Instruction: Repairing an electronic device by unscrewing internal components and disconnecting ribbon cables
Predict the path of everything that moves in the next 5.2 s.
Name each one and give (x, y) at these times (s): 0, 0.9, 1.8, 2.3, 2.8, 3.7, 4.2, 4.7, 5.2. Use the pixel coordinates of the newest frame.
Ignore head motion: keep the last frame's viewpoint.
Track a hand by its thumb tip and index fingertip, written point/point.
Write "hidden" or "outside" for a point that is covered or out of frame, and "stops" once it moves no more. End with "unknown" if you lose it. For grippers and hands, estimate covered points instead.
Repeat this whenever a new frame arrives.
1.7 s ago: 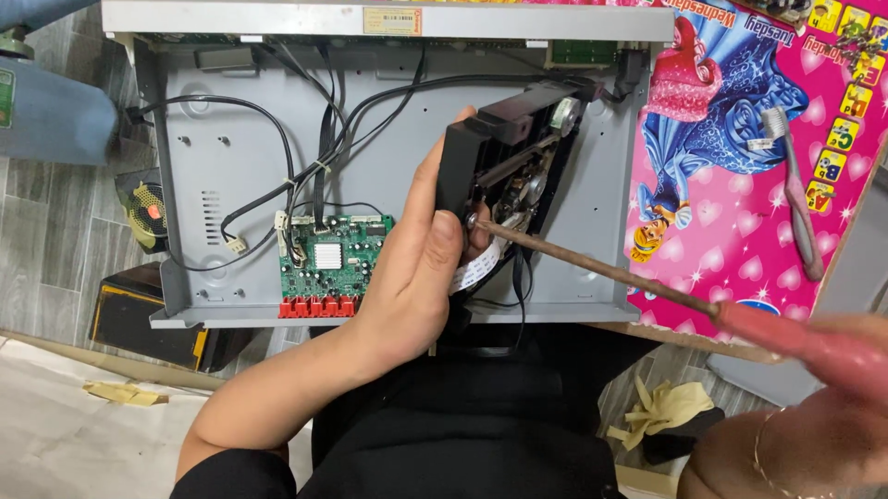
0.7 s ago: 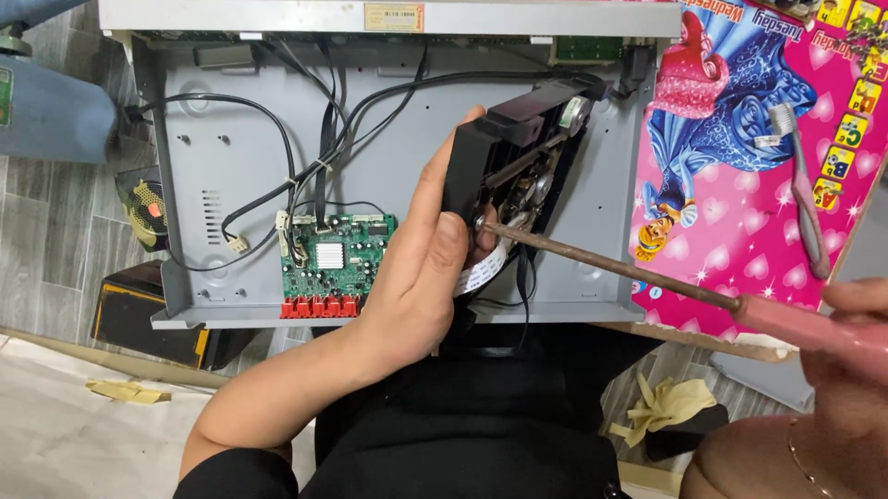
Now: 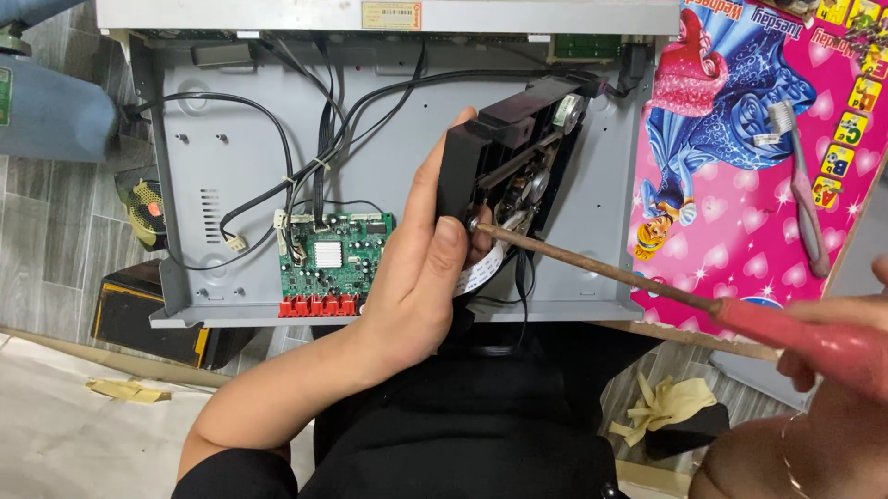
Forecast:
pink-handled screwdriver: (705, 305) (713, 301) (734, 285) (698, 276) (713, 320) (763, 287) (776, 283) (735, 266) (694, 257)
black disc drive assembly: (509, 190) (501, 184) (518, 182) (506, 185) (514, 190) (520, 201) (535, 198) (534, 185) (514, 188)
small silver screw: (473, 225) (471, 223) (495, 227) (481, 228) (498, 240) (522, 248) (536, 244) (520, 233) (500, 219)
left hand: (451, 212)/(460, 120) (448, 224)/(455, 114) (469, 227)/(477, 124) (457, 232)/(462, 123) (474, 237)/(472, 132) (500, 265)/(481, 154) (516, 264)/(505, 152) (511, 245)/(497, 133) (497, 239)/(484, 129)
right hand: (738, 399)/(790, 323) (724, 434)/(792, 336) (838, 363)/(876, 256) (818, 338)/(830, 280) (839, 354)/(818, 355) outside outside/(879, 300) outside (853, 315)/(859, 246)

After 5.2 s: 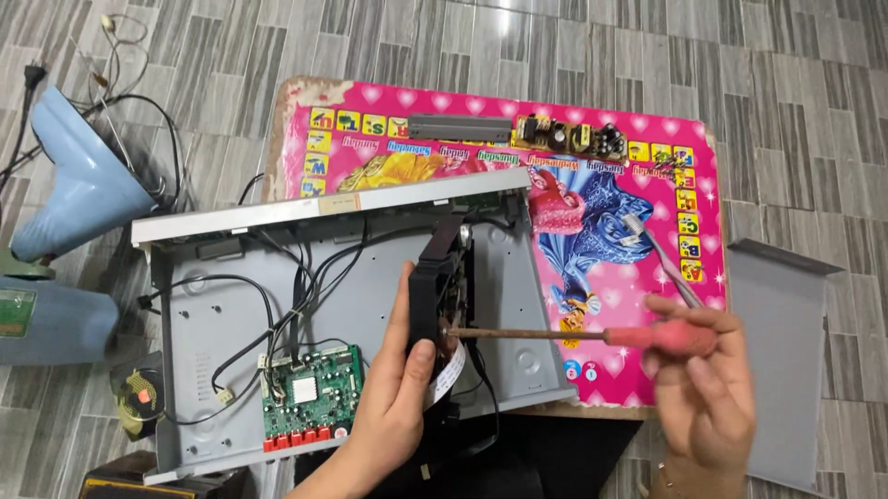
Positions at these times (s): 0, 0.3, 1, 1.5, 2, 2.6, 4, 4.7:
pink-handled screwdriver: (591, 335) (591, 346) (600, 342) (587, 341) (607, 338) (591, 337) (578, 321) (571, 321)
black disc drive assembly: (437, 308) (445, 303) (448, 295) (439, 295) (442, 296) (429, 299) stops
small silver screw: (445, 333) (449, 334) (457, 330) (443, 324) (449, 328) (433, 319) stops
left hand: (429, 345)/(412, 273) (434, 346)/(418, 272) (437, 337)/(423, 262) (428, 332)/(415, 258) (430, 338)/(414, 263) (416, 333)/(400, 262) stops
right hand: (699, 357)/(688, 307) (705, 341)/(682, 319) (686, 341)/(717, 292) (697, 347)/(670, 314) (667, 363)/(715, 316) (691, 363)/(704, 308) (662, 353)/(696, 304) (652, 343)/(678, 294)

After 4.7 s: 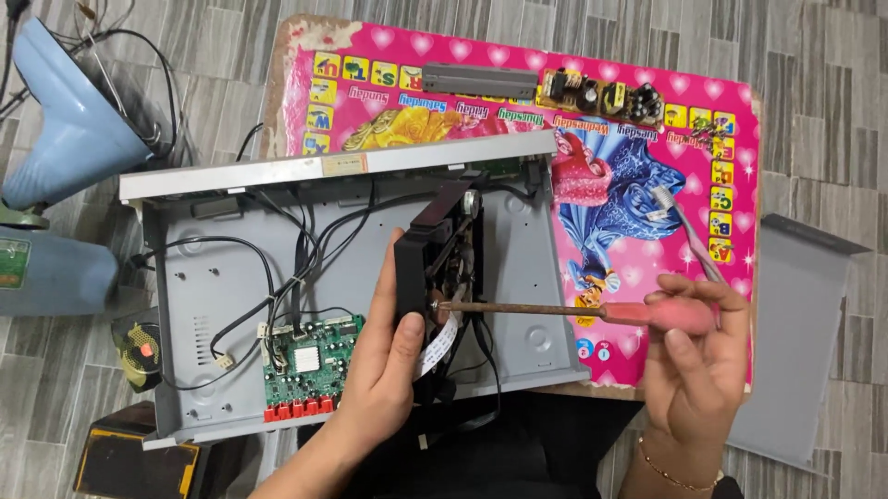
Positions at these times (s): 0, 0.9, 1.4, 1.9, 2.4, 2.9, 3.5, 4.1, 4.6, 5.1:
small silver screw: (436, 305) (420, 301) (418, 296) (414, 293) (422, 300) (414, 293) (421, 298) (429, 298) (417, 290) (420, 295)
left hand: (418, 322)/(403, 245) (403, 313)/(384, 242) (400, 310)/(378, 239) (397, 310)/(374, 240) (404, 314)/(383, 239) (398, 310)/(376, 239) (401, 311)/(379, 238) (408, 320)/(387, 246) (398, 311)/(377, 239) (401, 312)/(377, 237)
right hand: (671, 337)/(703, 286) (693, 344)/(721, 297) (712, 344)/(687, 322) (693, 342)/(721, 295) (725, 339)/(732, 287) (730, 347)/(684, 332) (730, 327)/(713, 303) (696, 338)/(702, 291) (691, 340)/(682, 318) (727, 329)/(697, 298)

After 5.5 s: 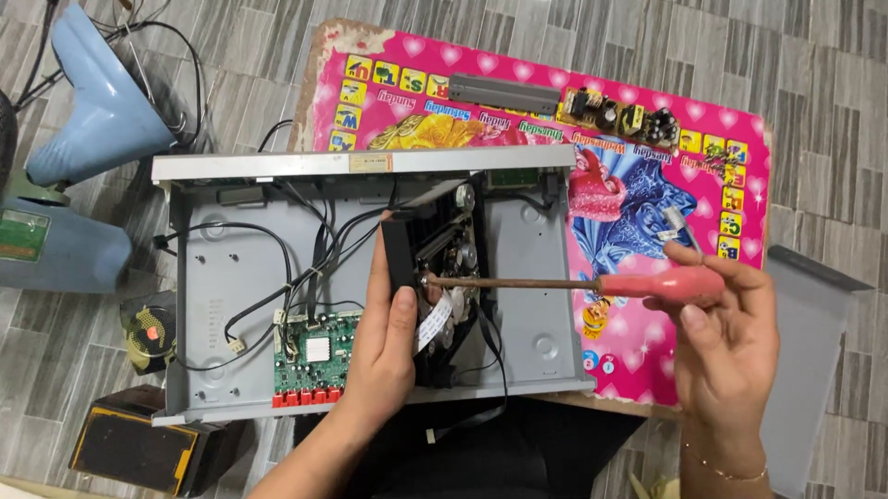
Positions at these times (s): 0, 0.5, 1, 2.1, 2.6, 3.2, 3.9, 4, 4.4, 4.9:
pink-handled screwdriver: (583, 284) (582, 264) (579, 277) (612, 292) (622, 297) (607, 305) (608, 293) (605, 289) (590, 288) (595, 288)
black disc drive assembly: (431, 277) (438, 278) (428, 279) (440, 278) (450, 281) (437, 285) (440, 280) stops
small silver screw: (423, 280) (425, 291) (415, 279) (433, 287) (443, 299) (434, 296) (452, 287) (451, 286) (437, 290) (432, 289)
left hand: (410, 295)/(391, 226) (422, 303)/(396, 230) (410, 294)/(385, 224) (424, 306)/(400, 229) (435, 315)/(407, 239) (421, 311)/(394, 237) (428, 307)/(405, 227) (429, 306)/(405, 226) (424, 307)/(400, 232) (424, 306)/(399, 233)
right hand: (691, 315)/(714, 262) (703, 270)/(705, 223) (699, 297)/(733, 254) (749, 324)/(801, 295) (757, 310)/(808, 286) (746, 347)/(779, 319) (734, 319)/(746, 286) (737, 320)/(742, 283) (712, 303)/(732, 287) (742, 310)/(745, 288)

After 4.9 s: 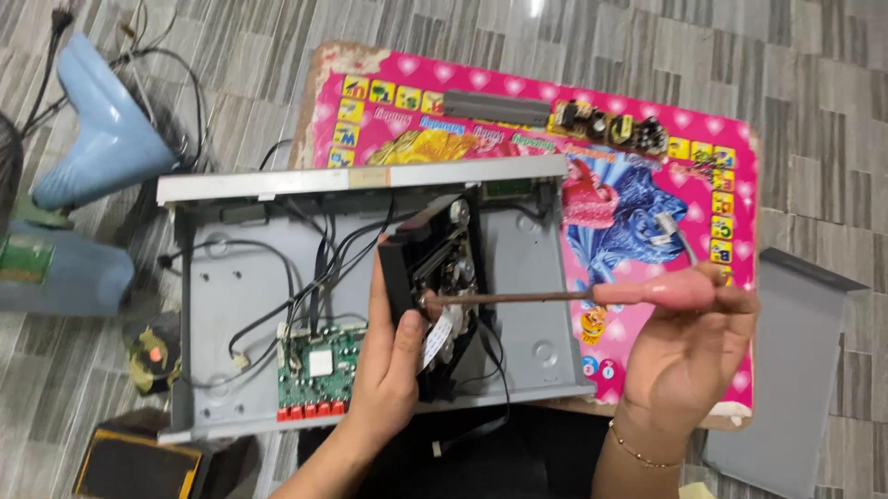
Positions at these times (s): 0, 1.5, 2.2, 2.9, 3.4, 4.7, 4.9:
pink-handled screwdriver: (580, 295) (583, 327) (591, 329) (581, 338) (595, 344) (584, 322) (501, 305)
black disc drive assembly: (427, 288) (446, 298) (442, 294) (441, 299) (446, 297) (474, 292) (481, 281)
small silver screw: (423, 301) (442, 318) (430, 314) (430, 318) (438, 314) hidden hidden
left hand: (415, 317)/(390, 248) (433, 326)/(400, 256) (427, 323)/(397, 253) (422, 326)/(396, 257) (430, 327)/(405, 255) (470, 342)/(444, 262) (477, 347)/(458, 269)
right hand: (717, 312)/(719, 291) (673, 313)/(693, 289) (673, 368)/(680, 320) (659, 375)/(656, 339) (665, 368)/(638, 347) (556, 344)/(553, 313) (497, 336)/(505, 319)

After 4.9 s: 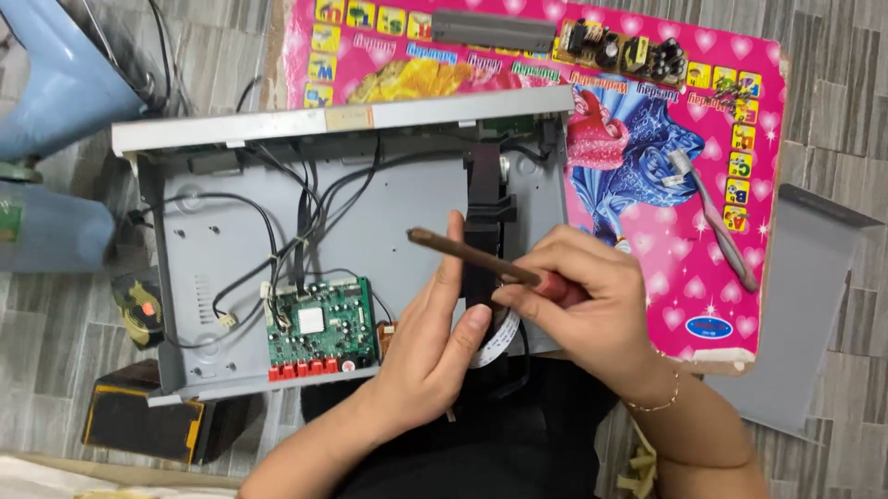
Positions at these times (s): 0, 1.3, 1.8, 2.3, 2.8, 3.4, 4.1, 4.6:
pink-handled screwdriver: (506, 268) (527, 259) (523, 252) (510, 264) (434, 313) (441, 316) (822, 113) (755, 91)
black disc drive assembly: (486, 243) (473, 249) (477, 255) (473, 255) (457, 250) (447, 257) (433, 277) (440, 272)
left hand: (481, 314)/(460, 229) (468, 305)/(442, 214) (473, 303)/(445, 214) (470, 304)/(443, 215) (455, 311)/(423, 221) (444, 307)/(400, 215) (380, 287)/(369, 229) (387, 283)/(379, 237)
right hand: (502, 301)/(511, 283) (493, 291)/(498, 275) (503, 289)/(499, 267) (493, 295)/(495, 269) (482, 303)/(481, 283) (502, 293)/(504, 275) (796, 142)/(805, 131) (745, 127)/(751, 123)

